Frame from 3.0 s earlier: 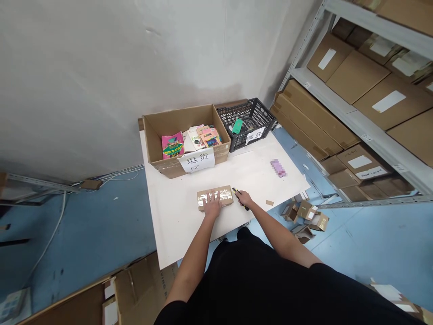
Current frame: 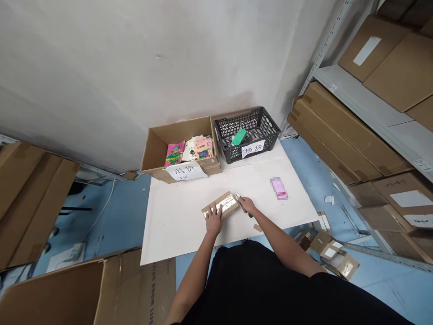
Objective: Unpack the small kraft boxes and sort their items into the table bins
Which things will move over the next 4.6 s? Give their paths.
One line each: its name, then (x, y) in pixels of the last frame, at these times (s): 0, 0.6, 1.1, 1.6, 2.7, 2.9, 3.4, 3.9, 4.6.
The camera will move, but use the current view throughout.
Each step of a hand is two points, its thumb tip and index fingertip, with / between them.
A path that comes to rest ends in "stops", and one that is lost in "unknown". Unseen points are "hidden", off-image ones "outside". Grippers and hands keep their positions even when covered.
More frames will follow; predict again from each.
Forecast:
small taped kraft box: (221, 206) (220, 207) (213, 208) (213, 211) (215, 215) (216, 214) (218, 216) (218, 218) (218, 211)
yellow and black utility knife: (244, 206) (248, 208) (254, 207) stops
left hand: (223, 215)/(221, 205) (223, 216)/(221, 205) (212, 211)/(209, 207) (213, 214)/(202, 205) (205, 215)/(207, 218) (201, 214)/(199, 204) (209, 226)/(213, 227) (213, 241)/(214, 234) (210, 234)/(211, 235)
right hand: (237, 196)/(241, 204) (238, 204)/(246, 209) (252, 202)/(254, 202) (217, 206)/(223, 199) (217, 215)/(223, 200) (224, 216)/(228, 204) (226, 219)/(223, 212) (220, 209)/(218, 202) (223, 205)/(219, 191)

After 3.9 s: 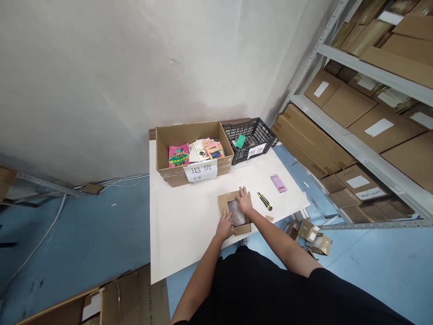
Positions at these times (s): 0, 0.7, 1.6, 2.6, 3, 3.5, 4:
small taped kraft box: (235, 213) (234, 207) (221, 209) (221, 210) (208, 207) (186, 215) (188, 213)
clear bubble wrap: (237, 213) (237, 213) (219, 209) (220, 214) (219, 206) (228, 207) (226, 204)
pink printed card packet: hidden hidden hidden hidden (219, 209) (229, 211) (226, 210)
left hand: (236, 234)/(236, 228) (232, 228)/(233, 229) (216, 231)/(219, 231) (217, 229)/(220, 227) (205, 228)/(208, 228) (181, 239)/(185, 232) (225, 221)/(227, 211)
right hand: (239, 203)/(234, 198) (240, 200)/(234, 188) (220, 217)/(217, 203) (220, 218)/(217, 208) (225, 199)/(220, 194) (238, 208)/(234, 198) (234, 211)/(232, 202)

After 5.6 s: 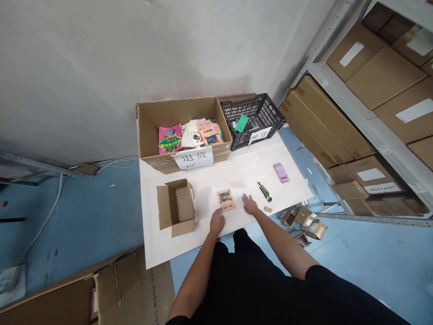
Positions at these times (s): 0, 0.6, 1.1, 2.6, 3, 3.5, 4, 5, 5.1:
pink printed card packet: (225, 200) (226, 199) (235, 200) (254, 162) (241, 159) (217, 154) (207, 135) stops
left hand: (224, 217)/(224, 207) (223, 204)/(223, 201) (233, 201)/(230, 200) (261, 172)/(249, 159) (253, 168)/(245, 158) (215, 163)/(209, 152) (170, 151)/(163, 143) (217, 221)/(210, 212) (220, 224)/(212, 214)
right hand: (244, 205)/(241, 196) (235, 213)/(228, 201) (239, 202)/(235, 193) (277, 168)/(268, 161) (257, 168)/(250, 161) (228, 155)/(227, 151) (211, 140)/(212, 134) (251, 209)/(246, 200) (254, 213)/(246, 203)

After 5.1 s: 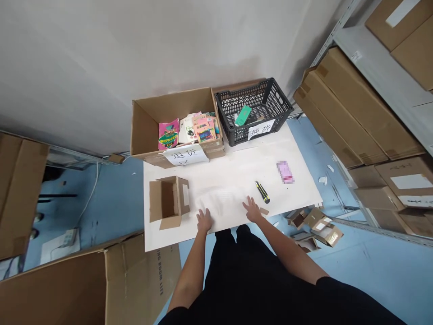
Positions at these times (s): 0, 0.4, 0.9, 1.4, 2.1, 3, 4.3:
small taped kraft box: (170, 200) (170, 200) (170, 200) (182, 204) (213, 193) (409, 289) hidden
clear bubble wrap: (222, 201) (230, 195) (198, 191) (181, 201) (213, 193) (407, 284) hidden
left hand: (212, 221)/(207, 209) (230, 215)/(230, 204) (179, 218)/(182, 209) (182, 227)/(182, 219) (207, 220)/(209, 221) (375, 282)/(391, 281) outside/(115, 324)
right hand: (248, 214)/(242, 202) (237, 205)/(235, 202) (199, 196)/(202, 193) (173, 215)/(174, 212) (221, 219)/(219, 215) (369, 296)/(385, 290) (150, 312)/(135, 305)

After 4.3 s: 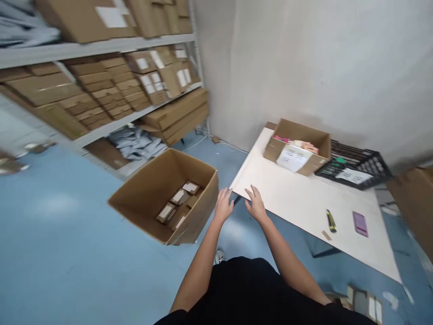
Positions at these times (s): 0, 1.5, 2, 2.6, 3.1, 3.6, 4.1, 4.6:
small sealed kraft box with plain top: hidden (193, 199) (193, 199) (196, 202) (198, 204) (197, 204) (184, 216) (183, 218)
left hand: (231, 200)/(232, 189) (185, 214)/(182, 212) (193, 209)/(191, 205) (196, 204)/(194, 203) (202, 209)/(201, 205) (202, 209)/(196, 203) (187, 222)/(182, 223) (186, 221)/(180, 222)
right hand: (246, 200)/(244, 190) (196, 191)/(192, 187) (199, 199)/(195, 196) (201, 200)/(196, 196) (207, 205)/(198, 203) (206, 205)/(197, 203) (192, 215)/(187, 211) (196, 207)/(194, 205)

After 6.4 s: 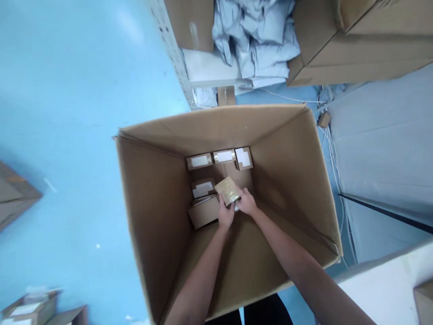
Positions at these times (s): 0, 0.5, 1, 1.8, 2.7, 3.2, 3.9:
small sealed kraft box with white label: (228, 190) (195, 222) (198, 219) (200, 225) stops
long sealed kraft box with white label: (199, 162) (199, 162) (199, 162) (199, 162) (201, 165) (215, 172) (222, 214)
left hand: (233, 202)/(220, 192) (201, 236)/(187, 233) (206, 235)/(195, 229) (208, 179)/(204, 168) (203, 171)/(198, 161) (213, 182)/(213, 166) (216, 226)/(220, 198)
right hand: (236, 201)/(235, 185) (207, 229)/(203, 219) (217, 239)/(212, 232) (231, 189)/(231, 179) (233, 185)/(234, 174) (222, 184)/(218, 169) (232, 219)/(226, 191)

